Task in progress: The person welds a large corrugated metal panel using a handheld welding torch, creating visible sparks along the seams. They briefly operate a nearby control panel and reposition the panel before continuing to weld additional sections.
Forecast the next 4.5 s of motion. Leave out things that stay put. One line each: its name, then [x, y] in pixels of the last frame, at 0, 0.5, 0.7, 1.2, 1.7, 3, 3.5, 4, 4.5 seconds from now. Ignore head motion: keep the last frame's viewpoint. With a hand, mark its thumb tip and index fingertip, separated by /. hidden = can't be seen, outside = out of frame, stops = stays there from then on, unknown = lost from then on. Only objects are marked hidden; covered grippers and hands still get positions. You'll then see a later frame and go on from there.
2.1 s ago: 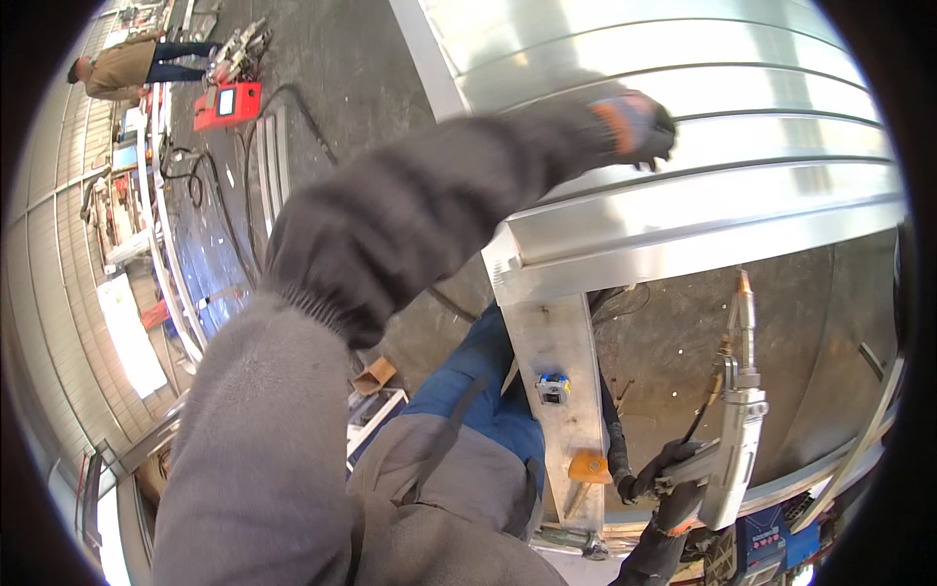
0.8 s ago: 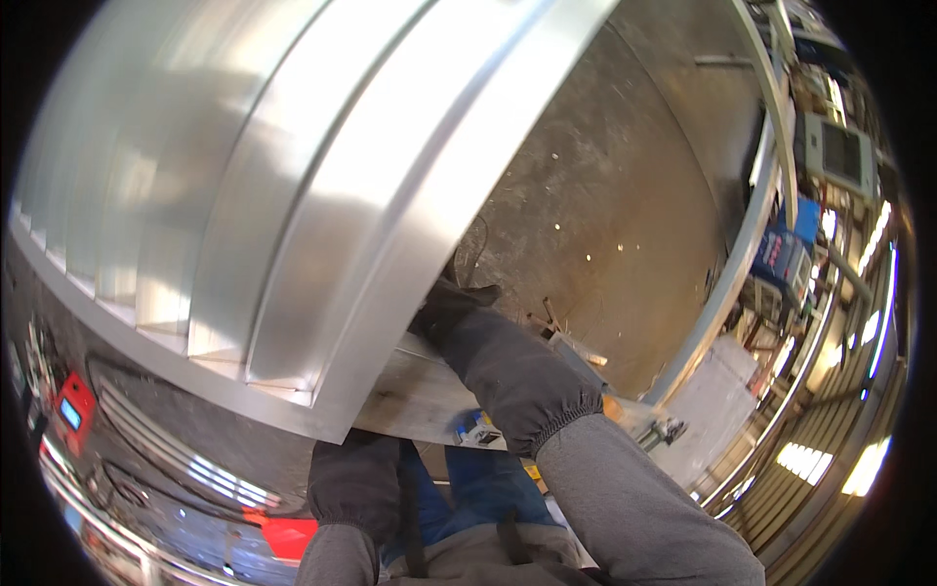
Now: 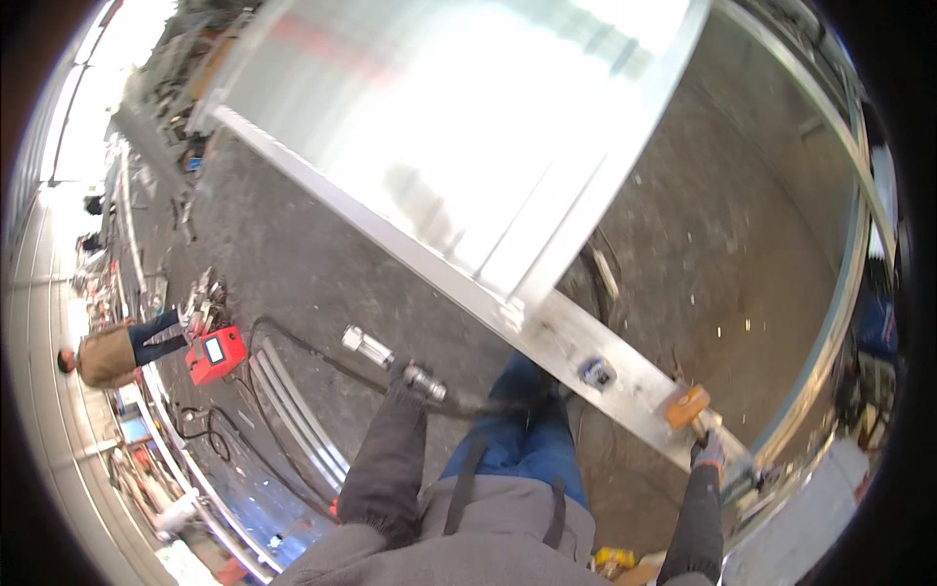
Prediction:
silver handheld welding torch with black hose: [375, 350] [175, 399] [157, 395] [69, 349] [57, 268] outside outside outside outside
orange-headed mallet: [690, 412] [520, 332] [509, 250] outside stops
left hand: [409, 360]/[408, 368] [242, 407]/[240, 394] [218, 404]/[212, 380] [95, 385]/[97, 372] [47, 281]/[46, 250] outside outside [377, 26]/[378, 14] [334, 83]/[340, 69]
right hand: [695, 443]/[703, 433] [553, 398]/[571, 374] [522, 325]/[535, 313] [408, 272]/[391, 245] [284, 285]/[274, 256] [418, 159]/[436, 167] [409, 195]/[420, 208] [395, 138]/[420, 144] outside

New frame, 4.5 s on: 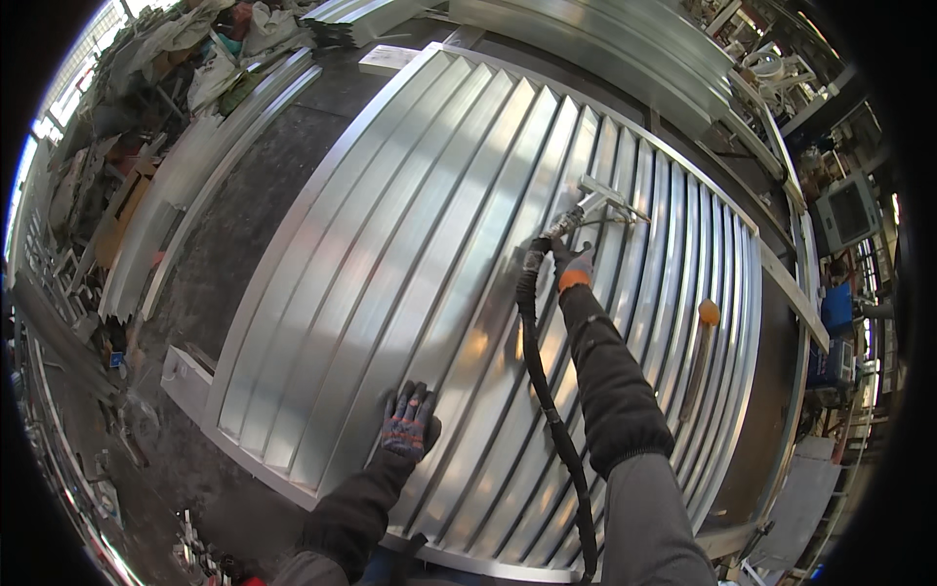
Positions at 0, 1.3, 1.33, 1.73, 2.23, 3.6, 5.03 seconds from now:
silver handheld welding torch with black hose: [597, 201] outside outside outside outside outside [570, 493]
left hand: [435, 423]/[432, 396] [390, 492]/[386, 468] [391, 491]/[386, 467] [383, 482]/[382, 460] [379, 480]/[379, 456] [376, 480]/[377, 456] outside
right hand: [550, 241]/[587, 243] outside outside outside outside outside outside

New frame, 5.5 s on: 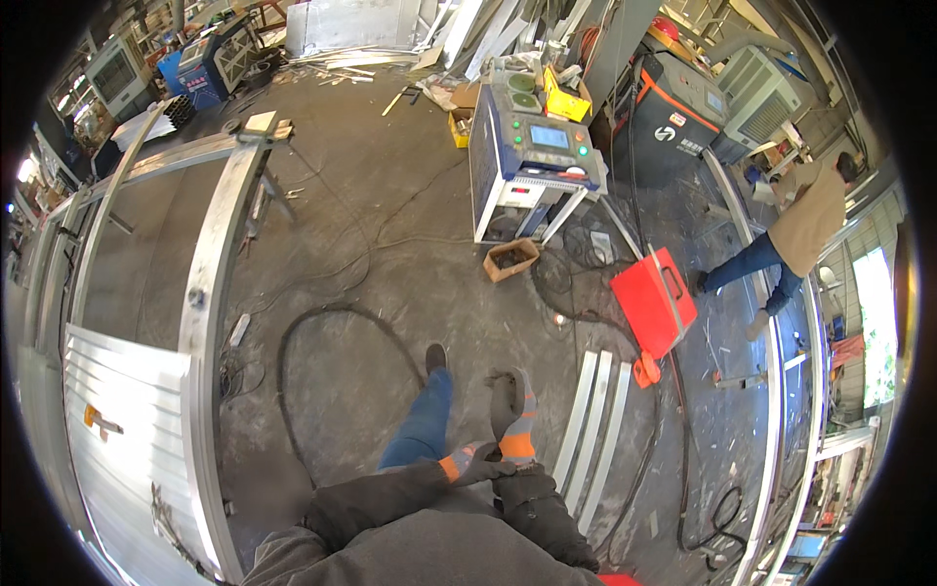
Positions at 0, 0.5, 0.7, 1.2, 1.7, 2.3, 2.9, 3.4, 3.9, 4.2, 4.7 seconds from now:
left hand: [508, 467]/[507, 464] [487, 248]/[483, 243] [482, 211]/[474, 203] [500, 169]/[491, 174] stops
right hand: [501, 379]/[497, 372] [561, 268]/[557, 265] [571, 214]/[567, 210] [562, 157]/[557, 144] [566, 162]/[559, 153] [571, 161]/[565, 149] [572, 164]/[566, 152] stops

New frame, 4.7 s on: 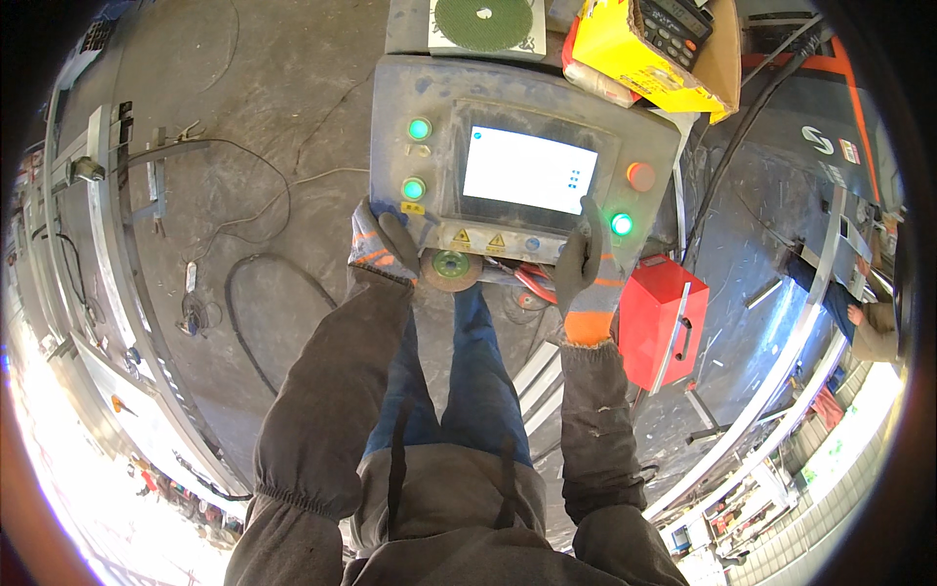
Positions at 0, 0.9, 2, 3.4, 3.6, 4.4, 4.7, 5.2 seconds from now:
left hand: [398, 210]/[384, 196] [398, 209]/[384, 196] [402, 210]/[389, 193] [399, 209]/[387, 194] [401, 209]/[390, 197] [369, 391]/[373, 377] [316, 474]/[314, 470] [226, 472]/[224, 481]
right hand: [584, 240]/[586, 205] [567, 233]/[571, 189] [578, 231]/[577, 193] [584, 243]/[582, 206] [580, 242]/[578, 207] [378, 389]/[379, 385] [291, 404]/[291, 403] [239, 448]/[239, 444]

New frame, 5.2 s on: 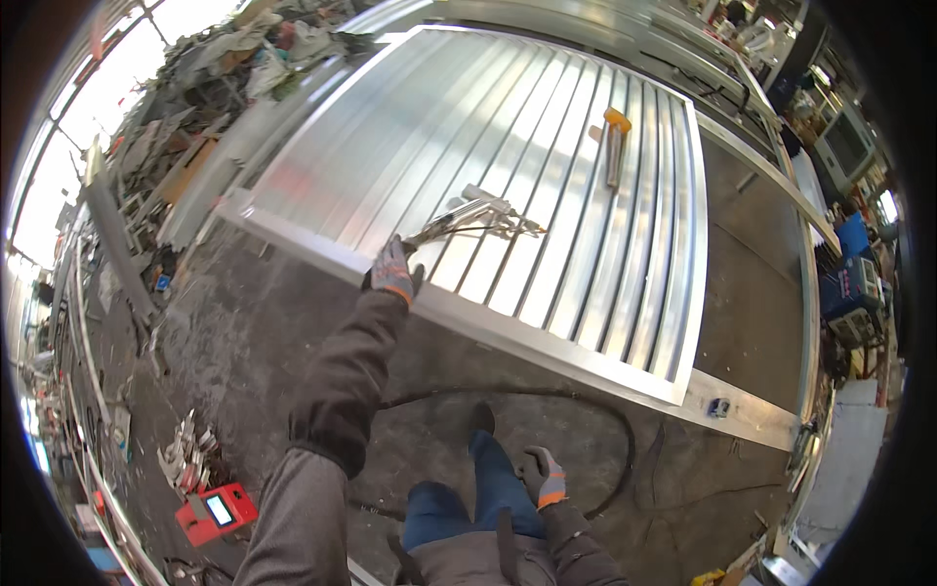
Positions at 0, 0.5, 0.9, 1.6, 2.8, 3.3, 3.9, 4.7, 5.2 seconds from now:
silver handheld welding torch with black hose: [480, 208] [489, 229] [524, 422] [468, 435] [288, 314] [297, 294] [302, 293] [289, 318] [305, 323]
left hand: [416, 271]/[393, 240] [423, 321]/[407, 310] [410, 475]/[420, 471] [395, 476]/[403, 471] [282, 383]/[280, 376] [279, 355]/[279, 348] [274, 359]/[278, 350] [268, 377]/[273, 370] [276, 379]/[291, 368]
right hand: [527, 462]/[526, 453] [475, 372]/[512, 351] [473, 416]/[472, 415] [426, 435]/[442, 429] [277, 336]/[281, 342] [264, 298]/[267, 311] [256, 296]/[258, 311] [263, 332]/[267, 334] [278, 337]/[289, 341]

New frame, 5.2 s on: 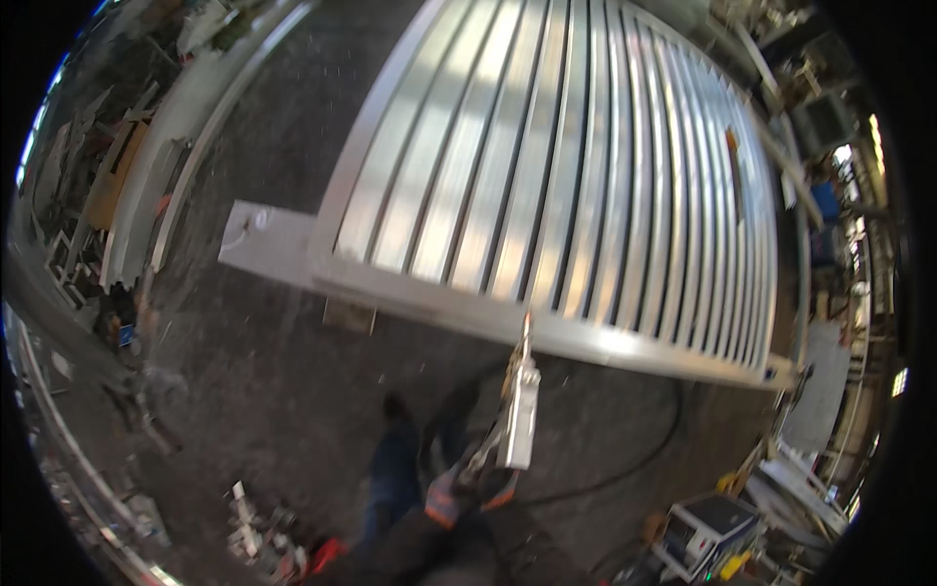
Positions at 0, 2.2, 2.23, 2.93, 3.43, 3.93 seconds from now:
silver handheld welding torch with black hose: [518, 413] [681, 563] [681, 565] [734, 549] outside hidden
left hand: [488, 484]/[484, 458] [657, 563]/[662, 555] [659, 564]/[664, 557] [716, 564]/[718, 555] outside outside
right hand: [477, 441]/[474, 432] [662, 573]/[663, 566] [665, 575]/[666, 569] [683, 557]/[679, 550] [662, 510]/[652, 511] [797, 572]/[791, 574]

